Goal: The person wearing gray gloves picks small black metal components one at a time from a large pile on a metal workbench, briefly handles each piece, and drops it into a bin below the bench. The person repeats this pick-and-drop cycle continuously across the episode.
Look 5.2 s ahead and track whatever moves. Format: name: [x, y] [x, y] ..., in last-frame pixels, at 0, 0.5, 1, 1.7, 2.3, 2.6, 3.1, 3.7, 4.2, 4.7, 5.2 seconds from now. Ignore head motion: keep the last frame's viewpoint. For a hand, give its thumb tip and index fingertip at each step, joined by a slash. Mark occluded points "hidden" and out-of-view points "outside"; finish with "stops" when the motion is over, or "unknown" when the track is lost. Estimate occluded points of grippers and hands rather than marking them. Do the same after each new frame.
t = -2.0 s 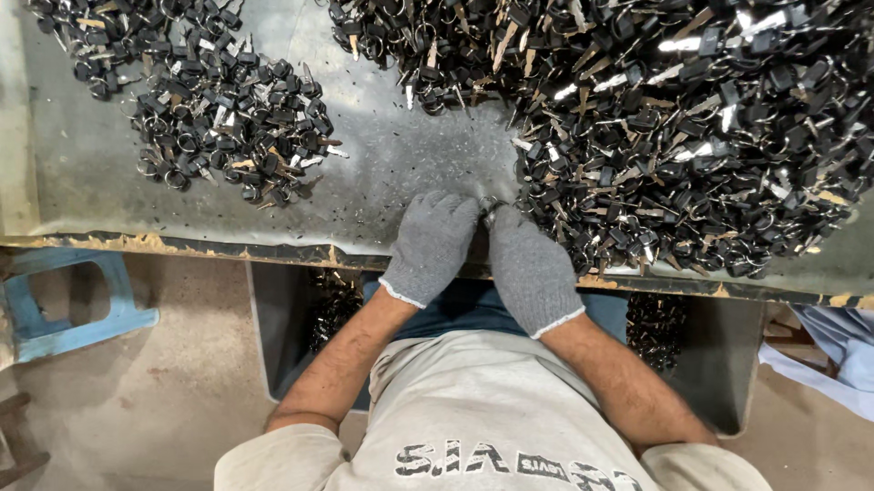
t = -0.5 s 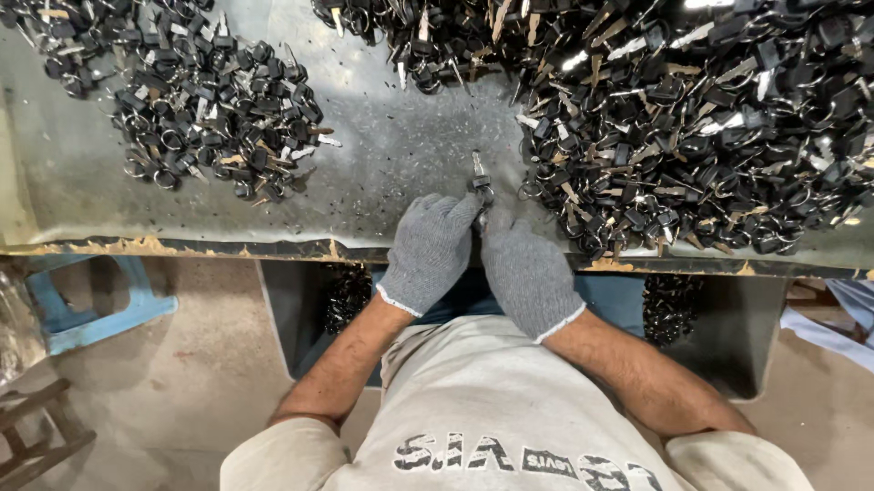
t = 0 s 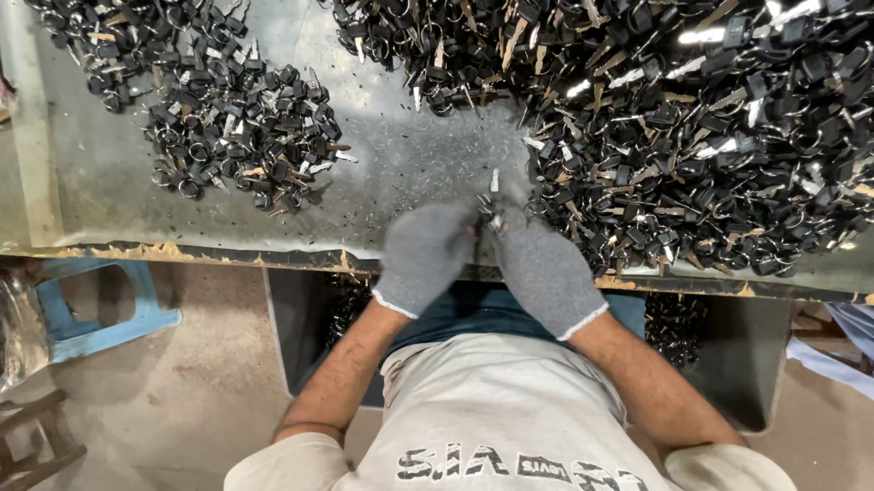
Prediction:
small metal hand tool: [497, 221] [502, 230] [503, 226] [494, 218] [496, 228] [506, 232] [496, 230] [481, 248] [491, 221] [493, 221] [501, 227]
black-headed key with ring: [490, 199] [337, 161] [337, 161] [337, 161] [337, 161] [337, 161] [337, 161] [337, 161] [337, 161] [337, 161] hidden
black-headed key with ring: hidden [475, 170] [485, 195] [487, 200] [493, 203] [485, 204] [486, 203] [490, 220] [498, 205] [426, 182] [337, 164]
left hand: [460, 228]/[462, 204] [473, 169]/[466, 148] [475, 225]/[464, 208] [476, 226]/[477, 209] [487, 199]/[498, 164] [470, 220]/[470, 190] [471, 239]/[470, 220] [485, 202]/[514, 170] [469, 232]/[479, 211] [443, 197]/[445, 187] [477, 198]/[479, 159]
right hand: [501, 245]/[513, 231] [497, 249]/[511, 211] [500, 243]/[519, 230] [502, 233]/[514, 226] [497, 251]/[510, 238] [505, 254]/[523, 233] [502, 244]/[519, 232] [484, 262]/[504, 248] [492, 233]/[505, 228] [494, 236]/[510, 213] [502, 245]/[511, 216]

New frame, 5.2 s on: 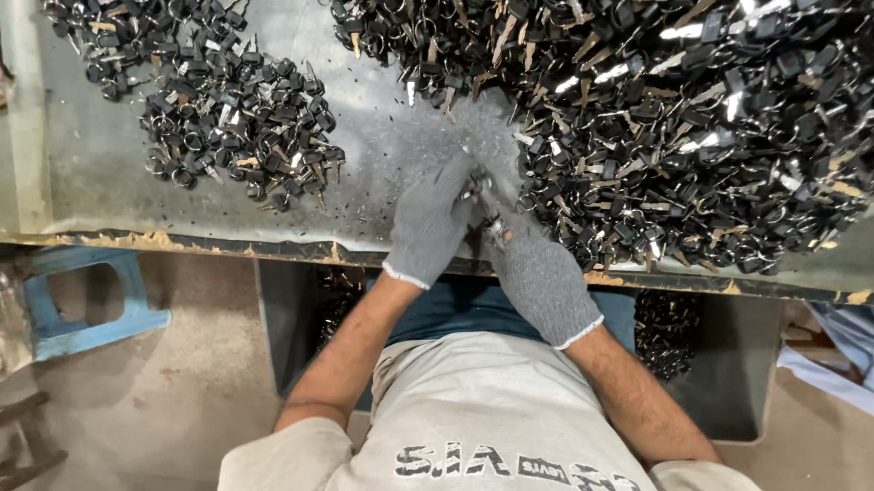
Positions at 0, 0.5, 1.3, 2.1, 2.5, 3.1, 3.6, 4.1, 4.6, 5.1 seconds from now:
small metal hand tool: [494, 228] [485, 216] [478, 244] [482, 220] [491, 227] [483, 231] [491, 218] [481, 237] [486, 228] [490, 223]
black-headed key with ring: [478, 183] [472, 193] [469, 212] [479, 195] [481, 194] [474, 198] [473, 195] [483, 217] [483, 209] [479, 210]
left hand: [470, 197]/[472, 159] [457, 226]/[455, 206] [449, 205]/[463, 170] [459, 225]/[466, 205] [460, 221]/[466, 204] [457, 227]/[468, 203] [459, 225]/[463, 205] [457, 238]/[470, 217] [460, 235]/[467, 210] [463, 233]/[467, 216]
right hand: [495, 245]/[504, 217] [484, 234]/[500, 220] [478, 260]/[491, 241] [496, 232]/[503, 227] [495, 242]/[506, 207] [491, 242]/[501, 227] [488, 233]/[502, 198] [494, 246]/[504, 232] [482, 245]/[492, 237] [496, 230]/[509, 200]

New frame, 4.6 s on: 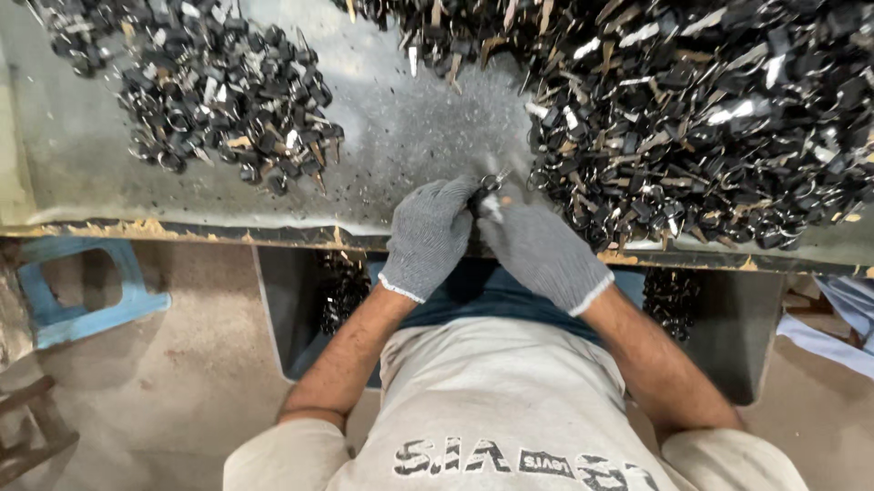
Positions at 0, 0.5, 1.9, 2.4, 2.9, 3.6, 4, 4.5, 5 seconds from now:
small metal hand tool: [490, 205] [495, 200] [486, 193] [489, 189] [481, 199] [485, 204] [474, 199] [474, 221] [484, 190]
black-headed key with ring: [488, 185] [484, 187] [335, 98] stops
black-headed key with ring: hidden hidden [487, 164] [487, 161] [487, 165] [472, 179] stops
left hand: [463, 213]/[470, 186] [467, 211]/[471, 193] [464, 196]/[469, 184] [464, 193]/[470, 177] [461, 204]/[470, 175] [456, 201]/[459, 177] [456, 209]/[465, 187] [459, 164]/[478, 128] [463, 201]/[466, 183]
right hand: [487, 223]/[497, 214] [501, 207]/[515, 175] [501, 207]/[515, 181] [501, 198]/[518, 173] [494, 214]/[505, 208] [498, 216]/[507, 186] [487, 219]/[492, 200] [473, 240]/[484, 218] [492, 204]/[506, 196]

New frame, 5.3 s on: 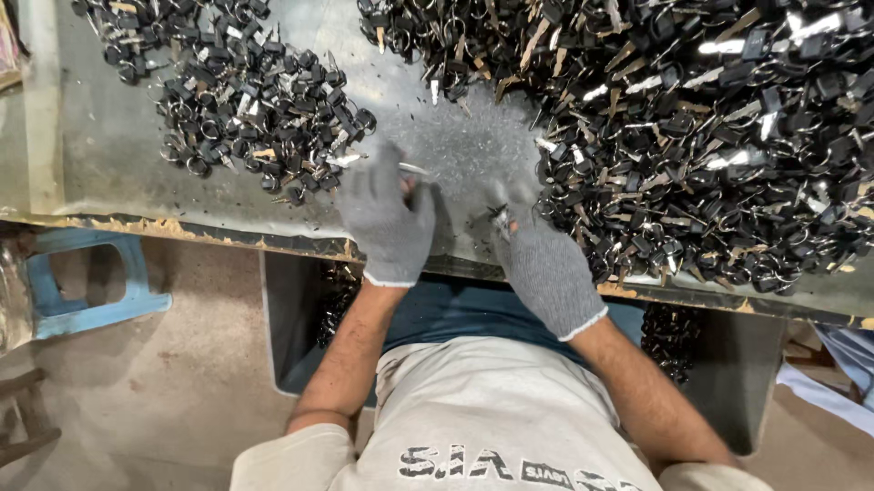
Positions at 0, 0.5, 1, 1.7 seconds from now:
black-headed key with ring: [407, 173] [346, 163] stops
left hand: [427, 172]/[422, 159] [483, 211]/[473, 198] [471, 225]/[475, 210] [473, 232]/[478, 214]
right hand: [496, 235]/[515, 201] [499, 248]/[508, 213] [496, 238]/[507, 222] [508, 239]/[521, 224]

